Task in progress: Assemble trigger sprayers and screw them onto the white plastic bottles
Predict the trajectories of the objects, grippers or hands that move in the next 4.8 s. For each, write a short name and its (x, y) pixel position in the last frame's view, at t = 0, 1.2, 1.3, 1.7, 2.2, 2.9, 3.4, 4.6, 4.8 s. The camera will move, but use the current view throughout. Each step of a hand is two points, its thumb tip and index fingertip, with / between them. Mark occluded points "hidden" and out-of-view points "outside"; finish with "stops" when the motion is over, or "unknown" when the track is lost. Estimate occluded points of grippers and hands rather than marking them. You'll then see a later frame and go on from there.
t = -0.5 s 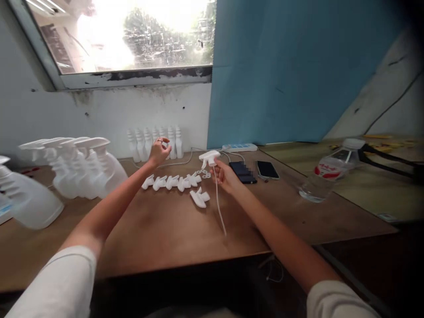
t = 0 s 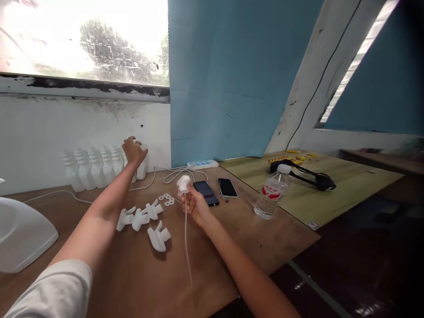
white trigger sprayer with tube: hidden (115, 174) (73, 200) (70, 206) (84, 209) (85, 209) (85, 206) outside outside
white plastic bottle: (141, 163) (72, 260) (81, 274) (76, 287) (82, 291) (82, 296) (80, 293) outside outside
left hand: (146, 148)/(141, 144) (86, 238)/(81, 206) (83, 244)/(75, 210) (7, 223)/(38, 197) (52, 213)/(66, 203) (50, 214)/(67, 205) (46, 219)/(65, 203) outside outside

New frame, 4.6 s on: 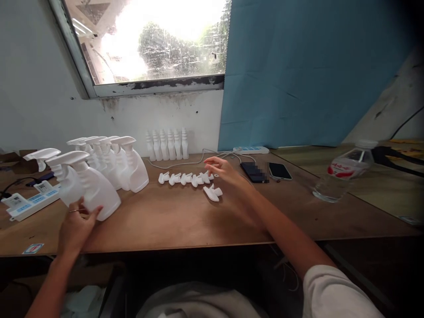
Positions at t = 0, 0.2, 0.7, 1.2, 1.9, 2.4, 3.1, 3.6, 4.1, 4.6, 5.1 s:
white trigger sprayer with tube: (72, 159) (60, 157) stops
white plastic bottle: (99, 193) (87, 191) stops
white trigger sprayer head: (213, 193) (213, 193) (213, 193) (207, 196) (198, 191) stops
thin plastic dip tube: hidden hidden hidden hidden hidden hidden hidden hidden (215, 153) (198, 155) (197, 156)
small white ring washer: hidden hidden hidden (219, 181) (198, 188) (197, 188) (197, 188) (197, 189) (197, 188) hidden hidden
left hand: (103, 206)/(88, 200) (93, 203)/(77, 199) (168, 192)/(166, 187) (211, 202)/(212, 194) (202, 196)/(196, 184) (199, 193)/(197, 192) (200, 195)/(198, 187) (200, 196)/(200, 190) stops
right hand: (207, 167)/(204, 165) (219, 167)/(217, 170) (219, 178)/(213, 177) (218, 183)/(218, 183) (197, 186)/(197, 186) (204, 187)/(199, 191) (222, 176)/(220, 177) (237, 173)/(240, 174) (212, 150)/(208, 154) (202, 151)/(201, 166) (201, 157)/(203, 173)

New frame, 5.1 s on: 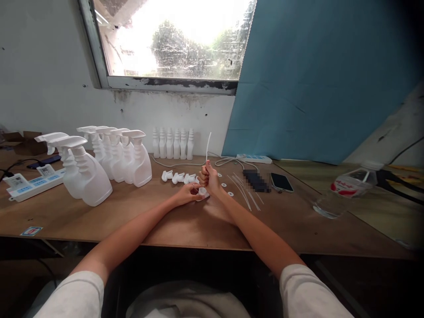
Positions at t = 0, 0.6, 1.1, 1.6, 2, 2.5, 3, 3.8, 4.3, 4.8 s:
white trigger sprayer head: (203, 193) (202, 195) (202, 193) (212, 175) (257, 160) (276, 158) (277, 164) (262, 167) (239, 158) (196, 147)
white plastic bottle: (190, 144) (190, 144) (190, 144) (190, 144) (195, 148) (203, 146) (167, 162) (162, 170) (179, 176) (193, 181)
thin plastic dip tube: (207, 157) (207, 161) (200, 161) (197, 139) (239, 132) (241, 136) (228, 155) (221, 166) (218, 169) hidden
left hand: (206, 198)/(206, 192) (206, 198)/(202, 196) (207, 198)/(203, 196) (214, 176)/(214, 171) (202, 143)/(198, 132) (206, 141)/(208, 137) (179, 163)/(189, 159) (174, 174)/(188, 169) (192, 179)/(200, 175) (197, 173)/(181, 161)
right hand: (211, 158)/(209, 175) (207, 162)/(207, 177) (203, 163)/(204, 179) (218, 170)/(214, 170) (256, 160)/(255, 163) (275, 159)/(276, 161) (274, 165)/(278, 160) (263, 169)/(266, 163) (238, 162)/(241, 158) (192, 155)/(193, 155)

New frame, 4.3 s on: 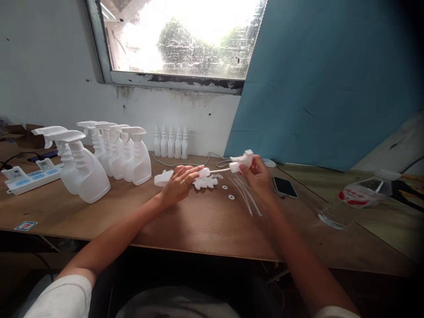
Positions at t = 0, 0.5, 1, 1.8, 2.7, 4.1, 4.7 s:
white trigger sprayer head: (242, 161) (196, 147) (195, 145) (194, 147) (195, 144) (91, 140) (91, 140)
white plastic bottle: (178, 177) (192, 183) (190, 183) (191, 185) (191, 184) (109, 180) (109, 180)
small white ring washer: (225, 187) (225, 187) (225, 187) (225, 187) (225, 187) (225, 187) (215, 189)
left hand: (191, 179)/(200, 176) (196, 174)/(180, 160) (192, 137)/(192, 141) (190, 140)/(190, 143) (193, 149)/(191, 143) (148, 184)/(144, 176) (218, 190)/(219, 181)
right hand: (240, 164)/(243, 160) (192, 155)/(193, 155) (197, 153)/(192, 152) (194, 155)/(192, 156) (194, 153)/(197, 155) (231, 181)/(229, 182) unknown

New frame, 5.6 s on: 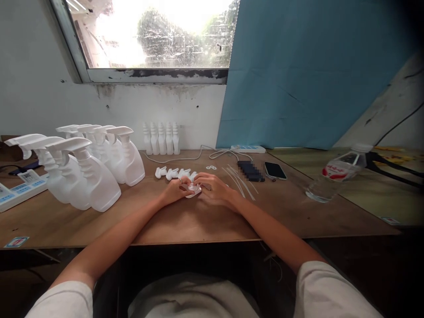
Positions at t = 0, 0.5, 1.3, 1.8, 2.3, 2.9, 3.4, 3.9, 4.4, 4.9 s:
white trigger sprayer head: (193, 190) (192, 191) (194, 189) (193, 187) (194, 188) (195, 190) (192, 190) (194, 190) (193, 190) (217, 163)
thin plastic dip tube: hidden hidden (237, 180) (229, 161) (196, 148) (197, 153) (189, 157) (184, 158) (186, 154) (194, 139)
left hand: (195, 193)/(190, 187) (195, 193)/(193, 191) (194, 193)/(193, 189) (194, 193)/(191, 191) (198, 194)/(196, 185) (199, 195)/(198, 190) (198, 194)/(197, 191) (198, 193)/(197, 190) (198, 193)/(197, 189) (205, 169)/(209, 154)
right hand: (202, 186)/(193, 189) (203, 188)/(192, 192) (230, 178)/(232, 178) (224, 155)/(225, 157) (197, 153)/(194, 158) (197, 156)/(201, 171) (192, 159)/(196, 174) (194, 165)/(192, 172) (198, 186)/(195, 187) (222, 160)/(220, 160)

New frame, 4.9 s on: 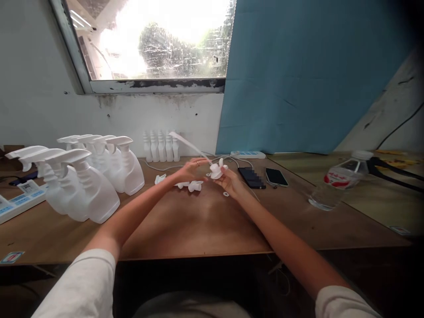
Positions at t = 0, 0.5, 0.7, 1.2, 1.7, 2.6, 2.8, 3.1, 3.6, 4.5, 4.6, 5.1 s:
white plastic bottle: (176, 148) (179, 146) (181, 144) (169, 168) (160, 184) (182, 201) stops
white trigger sprayer head: (217, 170) (235, 168) (239, 167) (249, 163) (245, 162) (184, 155) (178, 156) (179, 154) stops
thin plastic dip tube: (193, 147) (205, 153) (208, 151) (216, 151) (214, 168) hidden hidden hidden hidden hidden hidden hidden
left hand: (204, 176)/(208, 161) (181, 138)/(181, 128) (186, 139)/(187, 132) (183, 162)/(180, 146) (182, 180)/(187, 174) (188, 183)/(172, 165) (186, 183)/(167, 163) (186, 182)/(167, 158) (186, 183)/(167, 160) (186, 184)/(165, 161) stops
right hand: (221, 167)/(219, 167) (238, 164)/(236, 165) (241, 163)/(238, 164) (256, 158)/(249, 155) (250, 159)/(246, 153) (177, 163)/(179, 153) (173, 166)/(174, 154) (175, 162)/(177, 161) (178, 170)/(177, 163) (180, 166)/(178, 164) stops

